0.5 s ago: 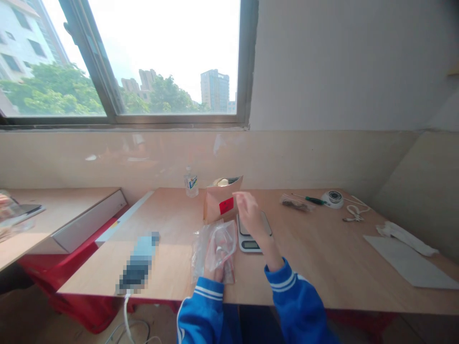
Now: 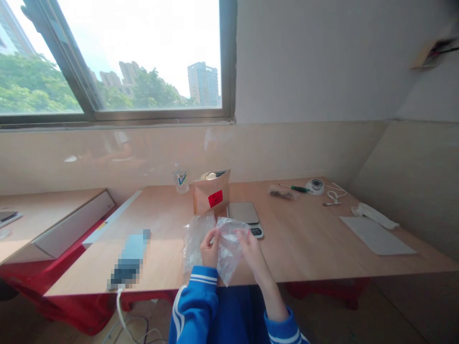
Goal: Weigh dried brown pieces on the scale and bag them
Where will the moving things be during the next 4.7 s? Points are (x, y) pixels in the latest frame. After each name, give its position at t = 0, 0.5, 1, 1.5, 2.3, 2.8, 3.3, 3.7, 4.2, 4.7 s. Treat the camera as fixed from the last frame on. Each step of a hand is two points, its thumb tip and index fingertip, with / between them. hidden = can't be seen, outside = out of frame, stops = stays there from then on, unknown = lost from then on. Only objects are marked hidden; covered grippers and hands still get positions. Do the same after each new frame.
clear zip bag: (229, 247) (252, 258) (213, 242) (209, 240) (203, 240) stops
clear zip bag: (282, 193) (282, 193) (282, 193) (282, 193) (282, 193) (280, 191) (280, 195) (282, 202) (271, 217) (250, 249)
left hand: (220, 232)/(222, 231) (234, 241)/(237, 236) (201, 235)/(199, 232) (197, 235)/(191, 233) (214, 241)/(211, 229) (214, 243)/(213, 231) (216, 242)/(214, 231) (216, 241)/(216, 232) (255, 235)/(259, 235) (248, 239)/(250, 249)
right hand: (240, 229)/(234, 229) (275, 233)/(265, 230) (309, 239)/(302, 236) (346, 254)/(339, 252) (288, 217)/(288, 209) (285, 198)/(286, 193) (285, 203)/(284, 194) (285, 206)/(285, 205) (280, 211)/(276, 217) (252, 238)/(246, 248)

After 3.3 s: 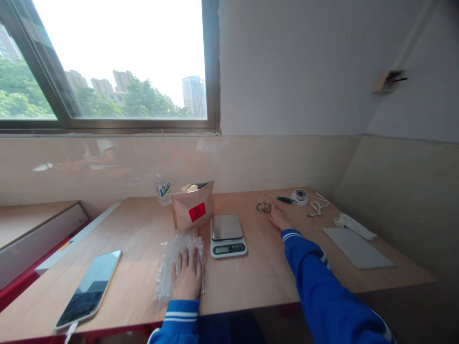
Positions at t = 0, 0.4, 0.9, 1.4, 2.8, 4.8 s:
clear zip bag: (265, 207) (267, 215) (249, 235) (227, 273) (230, 290) (216, 273)
left hand: (195, 262)/(194, 249) (194, 262)/(196, 251) (229, 258)/(236, 257) (225, 260)/(229, 271) (227, 267)/(227, 280) (196, 259)/(213, 250)
right hand: (270, 215)/(269, 206) (269, 219)/(269, 218) (258, 228)/(256, 234) (229, 259)/(223, 271) (228, 272)/(228, 282) (232, 270)/(222, 258)

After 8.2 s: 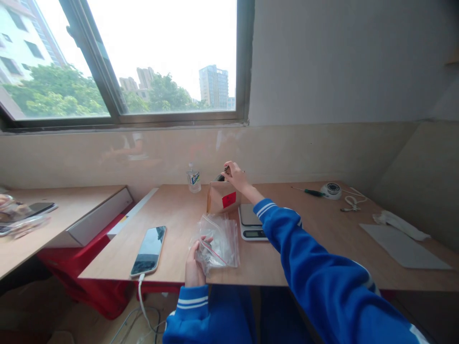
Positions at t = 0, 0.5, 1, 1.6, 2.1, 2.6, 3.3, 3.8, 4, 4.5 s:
clear zip bag: (214, 249) (215, 247) (217, 248) (218, 244) (217, 245) (221, 235) (218, 238) (224, 239) (223, 239) (220, 235)
dried brown pieces: hidden hidden hidden hidden hidden (214, 238) (218, 239) (227, 237) (232, 232) (237, 226)
left hand: (200, 241)/(203, 238) (203, 243)/(206, 238) (204, 241)/(208, 238) (208, 240)/(212, 237) (206, 240)/(210, 238) (218, 244)/(217, 231) (224, 241)/(225, 238) (223, 241)/(218, 243) (225, 241)/(221, 247) (214, 237)/(213, 241)
right hand: (223, 173)/(224, 167) (226, 172)/(225, 172) (231, 177)/(228, 166) (235, 173)/(231, 167) (227, 176)/(224, 177) (234, 201)/(226, 203) (220, 243)/(216, 239) (225, 238)/(222, 234) (223, 242)/(222, 235) (230, 231)/(229, 226)

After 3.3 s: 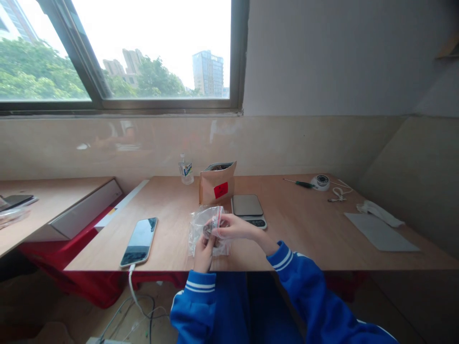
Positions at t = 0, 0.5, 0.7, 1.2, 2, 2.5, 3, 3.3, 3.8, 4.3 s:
clear zip bag: (210, 228) (215, 229) (214, 229) (211, 225) (213, 222) (215, 221) (216, 221) (216, 220) (216, 224) (239, 232)
dried brown pieces: (209, 229) (218, 228) (223, 222) (229, 217) (218, 165) (216, 167) (214, 168) (214, 168) hidden hidden
left hand: (216, 231)/(217, 229) (214, 231)/(210, 234) (216, 231)/(213, 237) (205, 228)/(205, 232) (204, 231)/(203, 234) (205, 231)/(204, 235) (205, 231)/(204, 236) (205, 231)/(204, 235) (206, 234)/(205, 234) (214, 235)/(211, 230)
right hand: (211, 233)/(208, 230) (216, 228)/(214, 224) (214, 232)/(214, 226) (222, 222)/(221, 217) (222, 165)/(214, 164) (215, 172)/(211, 164) (210, 177)/(209, 174) (213, 176)/(214, 178) (215, 219)/(222, 208) (252, 223)/(253, 217)

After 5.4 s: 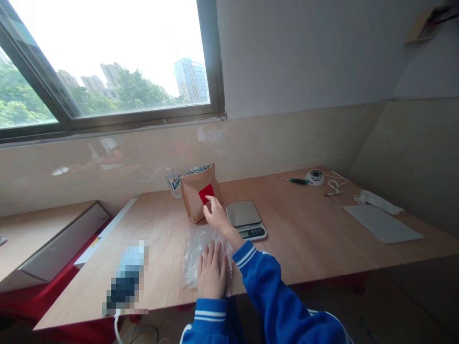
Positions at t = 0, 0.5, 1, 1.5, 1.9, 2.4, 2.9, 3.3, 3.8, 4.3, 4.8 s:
brown paper pouch with red label: (200, 193) (213, 205) (211, 202) (188, 217) (193, 215) stops
left hand: (221, 257)/(219, 242) (217, 253)/(213, 239) (216, 250)/(213, 237) (216, 254)/(214, 239) (217, 251)/(214, 240) (217, 251)/(213, 241) (218, 251)/(213, 240) (219, 251)/(214, 241) (199, 241)/(201, 232) (199, 235)/(197, 237) (202, 234)/(193, 235)
right hand: (204, 206)/(203, 197) (234, 213)/(232, 197) (230, 192)/(234, 184) (210, 233)/(205, 233) (261, 236)/(254, 231) (260, 234)/(253, 233) (284, 206)/(277, 204) (284, 215)/(281, 210) stops

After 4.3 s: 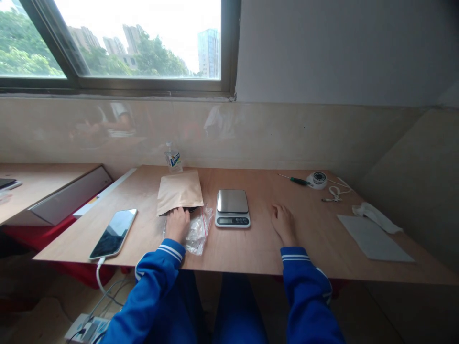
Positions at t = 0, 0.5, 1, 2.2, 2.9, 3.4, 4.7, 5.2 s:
dark brown dried piece: hidden hidden (188, 211) (202, 216) (225, 197) stops
tan dried piece: hidden hidden hidden hidden hidden (188, 210) (240, 207) (240, 207)
left hand: (186, 213)/(184, 214) (188, 212)/(180, 212) (194, 209)/(182, 211) (207, 218)/(204, 212) (182, 220)/(180, 215) (193, 208)/(183, 211) (193, 212)/(190, 207) (191, 207)/(190, 206)

